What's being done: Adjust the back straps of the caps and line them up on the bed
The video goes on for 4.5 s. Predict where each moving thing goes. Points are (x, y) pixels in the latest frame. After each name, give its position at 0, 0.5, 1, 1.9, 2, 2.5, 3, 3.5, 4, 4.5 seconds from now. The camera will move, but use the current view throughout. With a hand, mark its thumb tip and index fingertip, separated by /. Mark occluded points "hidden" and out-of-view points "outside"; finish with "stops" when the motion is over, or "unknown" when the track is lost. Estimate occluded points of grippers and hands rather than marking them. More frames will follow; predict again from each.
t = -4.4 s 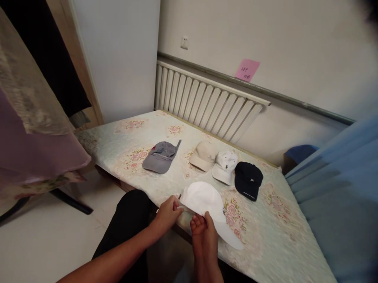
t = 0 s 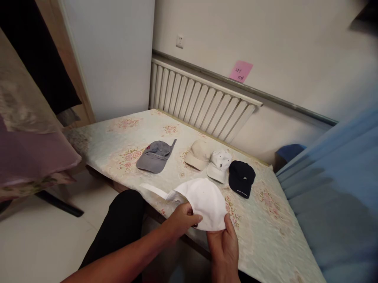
white cap with black CK logo: (204, 204) (202, 202) (203, 200) (202, 193) (202, 194) (204, 197) (205, 197) (205, 194) (202, 194) (200, 194)
left hand: (203, 219)/(205, 213) (202, 214)/(204, 211) (198, 220)/(193, 223) (181, 183)/(185, 173) (180, 182)/(186, 171) (183, 183)/(192, 179) (186, 188)/(196, 184) (201, 204)/(207, 201) (203, 206)/(208, 202) (205, 210)/(206, 206)
right hand: (227, 210)/(219, 200) (217, 214)/(218, 201) (218, 208)/(218, 199) (229, 192)/(226, 183) (229, 192)/(226, 183) (228, 192)/(225, 184) (225, 192)/(224, 184) (221, 191)/(220, 185) (215, 194)/(215, 189) (213, 196)/(214, 196)

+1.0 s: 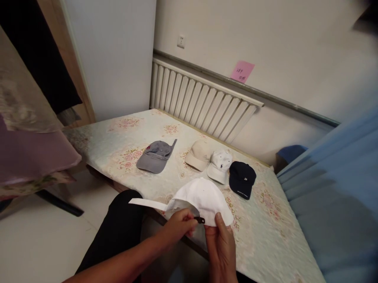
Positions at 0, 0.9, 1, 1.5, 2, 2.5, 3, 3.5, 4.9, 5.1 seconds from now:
left hand: (198, 221)/(193, 224) (180, 184)/(185, 173) (180, 183)/(186, 172) (183, 184)/(192, 180) (186, 188)/(196, 185) (201, 205)/(207, 202) (203, 207)/(208, 203) (205, 211)/(206, 207) (209, 202)/(210, 201) (204, 205)/(204, 205)
right hand: (219, 210)/(219, 200) (229, 193)/(226, 184) (229, 193)/(226, 184) (228, 193)/(226, 185) (226, 193)/(224, 185) (221, 193)/(221, 186) (216, 195)/(216, 190) (213, 198)/(214, 197) (212, 197)/(213, 192) (213, 196)/(214, 194)

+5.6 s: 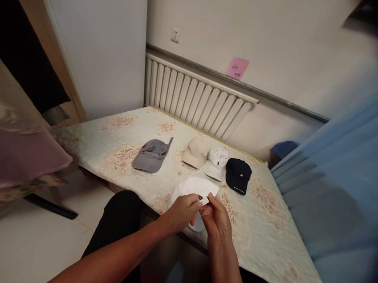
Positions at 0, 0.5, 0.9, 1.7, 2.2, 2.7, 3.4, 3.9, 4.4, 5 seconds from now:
right hand: (208, 193)/(209, 189) (207, 193)/(210, 192) (207, 193)/(209, 192) (206, 193)/(206, 191) (206, 194)/(206, 194) (205, 196)/(206, 196) (203, 199)/(204, 197) (200, 201)/(201, 195) (201, 202)/(206, 201) (200, 203)/(207, 204)

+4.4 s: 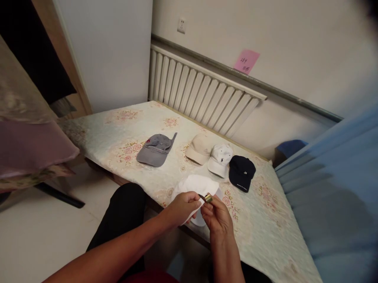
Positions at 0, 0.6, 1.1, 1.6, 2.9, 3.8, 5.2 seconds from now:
left hand: (201, 203)/(199, 207) (203, 205)/(197, 209) (203, 204)/(198, 209) (204, 204)/(199, 208) (201, 202)/(200, 200) (202, 203)/(199, 203) (191, 213)/(188, 189)
right hand: (206, 197)/(211, 196) (205, 198)/(211, 199) (205, 198)/(210, 199) (204, 198)/(209, 198) (201, 198)/(201, 194) (214, 193)/(213, 201) (217, 188)/(214, 187)

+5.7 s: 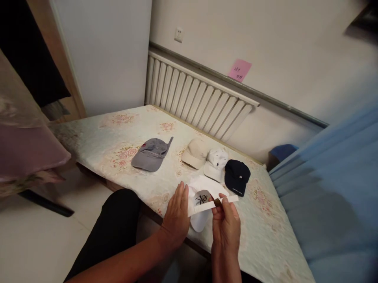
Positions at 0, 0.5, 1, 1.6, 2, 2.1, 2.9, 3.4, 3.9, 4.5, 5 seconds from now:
white cap with black CK logo: (202, 198) (204, 198) (206, 198) (205, 194) (208, 180) (208, 178) (206, 184) (206, 184) (205, 184) (201, 182) (200, 183)
left hand: (182, 207)/(187, 188) (182, 205)/(188, 185) (186, 206)/(191, 185) (202, 216)/(210, 208) (198, 174)/(208, 172) (200, 172)/(208, 170) (197, 180)/(203, 175) (196, 181)/(202, 176) (195, 181)/(201, 177) (188, 180)/(194, 175) (205, 197)/(207, 186)
right hand: (224, 196)/(222, 194) (227, 199)/(226, 196) (224, 199)/(227, 195) (227, 198)/(229, 193) (233, 194)/(235, 189) (235, 194)/(236, 190) (232, 197)/(229, 192) (228, 197)/(228, 192) (226, 197)/(227, 193) (229, 199)/(229, 191) (222, 200)/(222, 192)

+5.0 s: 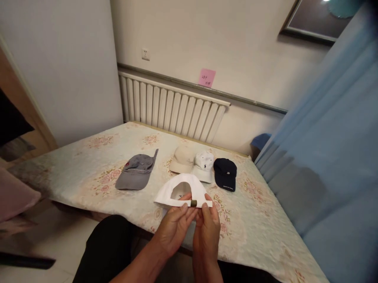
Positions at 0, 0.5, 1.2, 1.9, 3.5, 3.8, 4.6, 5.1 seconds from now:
white cap with black CK logo: (183, 191) (178, 193) (178, 192) (180, 195) (171, 195) (170, 192) (180, 189) (176, 190)
left hand: (188, 203)/(191, 191) (193, 204)/(192, 205) (190, 203)/(192, 199) (190, 206)/(194, 201) (179, 201)/(175, 191) (177, 195)/(177, 188) (173, 183)/(176, 181) (168, 182)/(168, 180)
right hand: (206, 202)/(207, 194) (197, 205)/(198, 197) (200, 205)/(202, 198) (201, 209)/(203, 202) (193, 216)/(190, 212) (189, 205)/(185, 197) unknown

